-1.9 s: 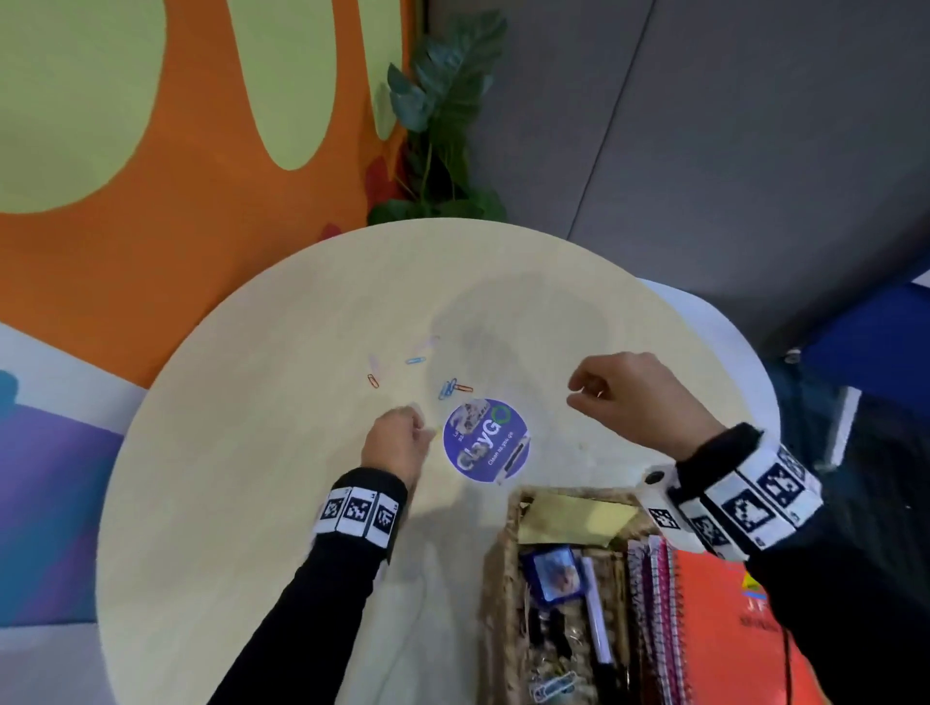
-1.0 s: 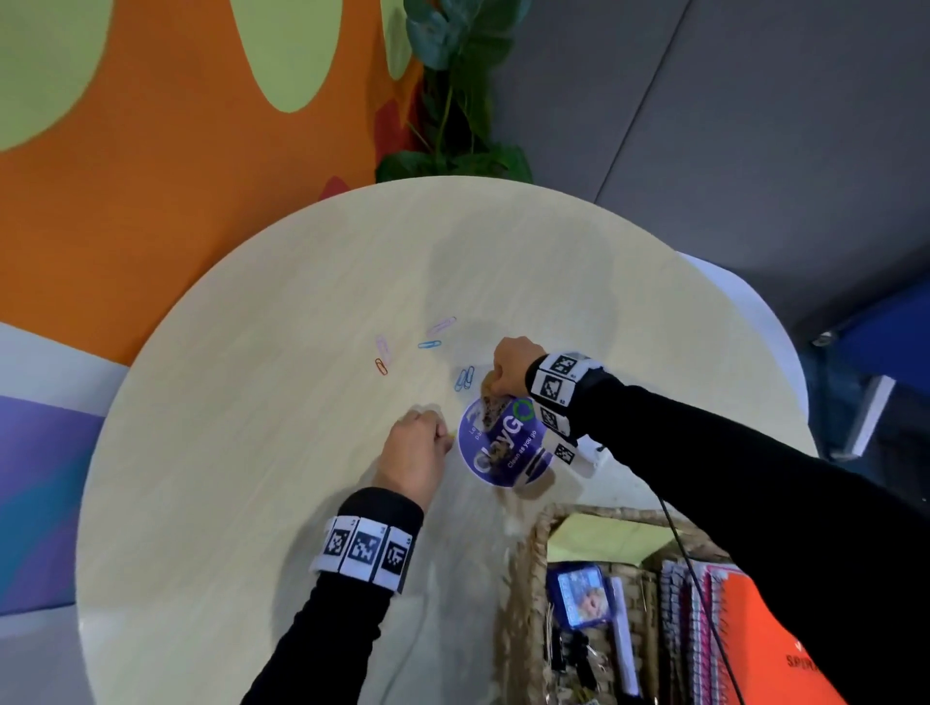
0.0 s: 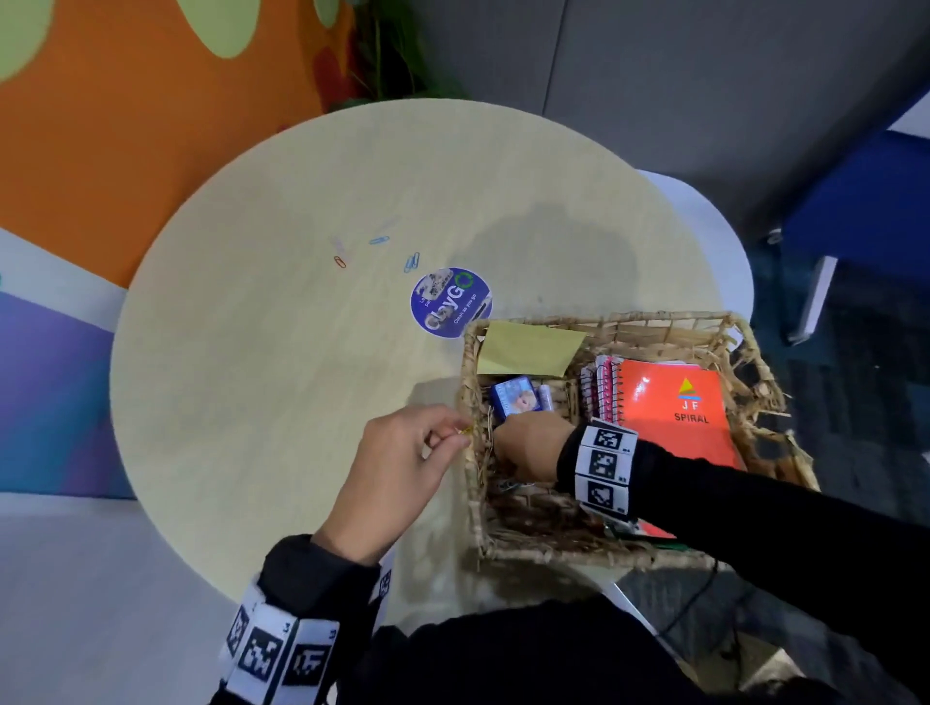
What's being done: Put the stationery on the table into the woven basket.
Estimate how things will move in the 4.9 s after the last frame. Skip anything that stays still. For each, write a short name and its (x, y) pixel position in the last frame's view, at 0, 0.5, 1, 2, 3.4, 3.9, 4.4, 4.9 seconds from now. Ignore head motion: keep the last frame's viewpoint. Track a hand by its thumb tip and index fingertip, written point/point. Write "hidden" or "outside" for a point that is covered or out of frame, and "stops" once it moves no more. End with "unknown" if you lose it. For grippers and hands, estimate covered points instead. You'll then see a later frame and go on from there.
blue paper clip: (410, 263) (410, 263) (410, 263) (396, 260) (441, 425) hidden hidden hidden
left hand: (470, 436)/(474, 424) (515, 455)/(514, 462) (538, 444)/(524, 454) (391, 260)/(395, 265) (462, 419)/(460, 423) (511, 447)/(524, 457) (527, 458)/(517, 465) (340, 282)/(344, 283)
right hand: (521, 461)/(513, 450) (601, 429)/(598, 422) (612, 433)/(609, 425) (420, 244)/(416, 247) (514, 443)/(511, 443) (618, 431)/(621, 428) (637, 440)/(637, 437) (492, 250)/(490, 255)

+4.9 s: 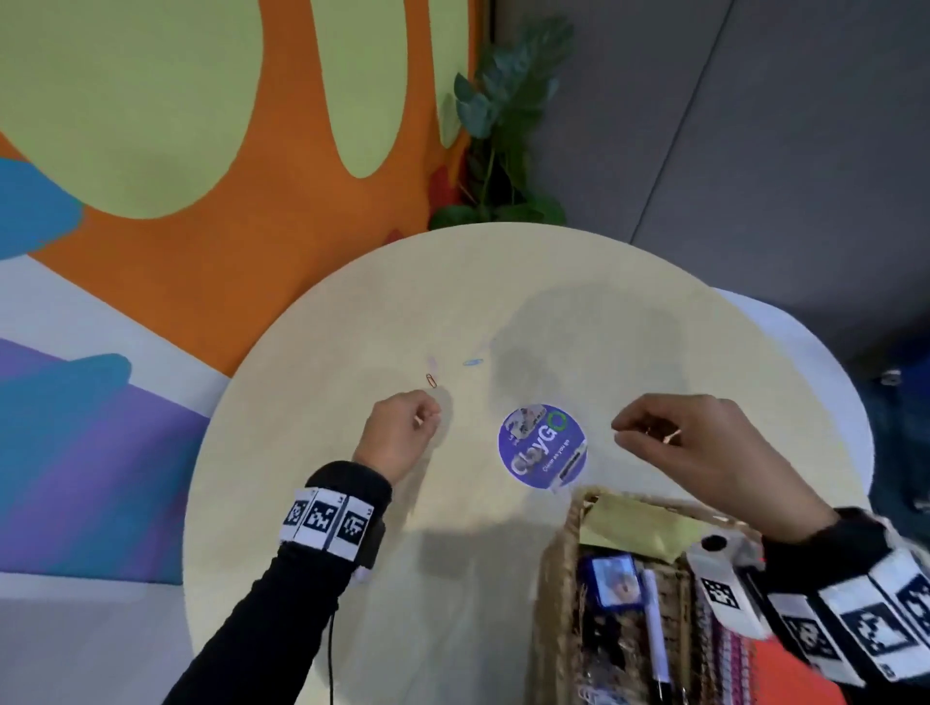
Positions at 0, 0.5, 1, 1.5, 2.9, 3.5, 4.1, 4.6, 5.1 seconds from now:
pink paper clip: (432, 363) (432, 363) (432, 363) (432, 363) (432, 363) (432, 363) (432, 363) (453, 389) (480, 422)
left hand: (434, 415)/(438, 415) (439, 376)/(429, 365) (433, 378)/(423, 373) (441, 397)/(438, 395) (595, 684)/(592, 676) (556, 506)/(569, 501) (438, 358)/(437, 371) (424, 369)/(419, 368) (479, 427)/(477, 435)
right hand: (619, 438)/(616, 442) (487, 348)/(484, 354) (467, 356)/(470, 355) (476, 333)/(474, 336) (770, 686)/(762, 684) (705, 595)/(699, 597) (514, 349)/(515, 360) (486, 344)/(487, 344) (563, 400)/(550, 399)

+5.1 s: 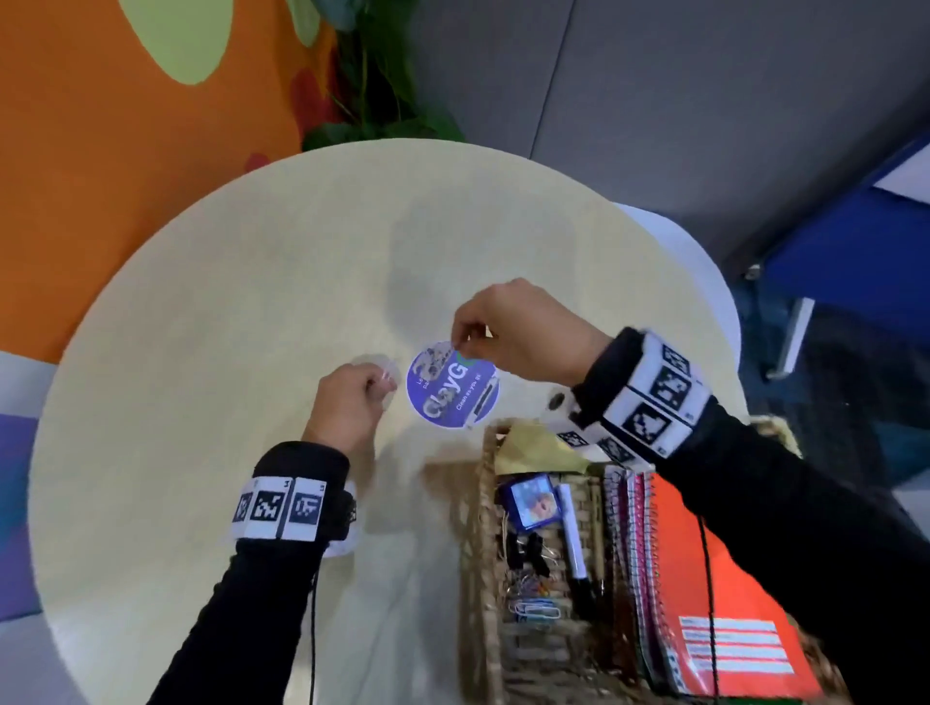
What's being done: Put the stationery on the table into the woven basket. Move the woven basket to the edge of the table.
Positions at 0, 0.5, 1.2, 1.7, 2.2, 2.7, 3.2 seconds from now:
woven basket: (647, 574) (647, 574) (647, 574) (656, 569) (603, 563) (290, 370) (179, 342)
pink paper clip: (387, 376) (528, 532) hidden hidden hidden hidden hidden
left hand: (385, 383)/(385, 392) (521, 557)/(525, 562) (567, 627)/(597, 566) (516, 571)/(480, 573) (417, 586)/(408, 618) (100, 514)/(113, 545) (72, 444)/(91, 468)
right hand: (469, 344)/(456, 345) (544, 589)/(539, 579) (884, 629)/(872, 618) (868, 670)/(846, 687) (822, 631)/(806, 659) (490, 278)/(492, 311) (320, 210)/(324, 233)

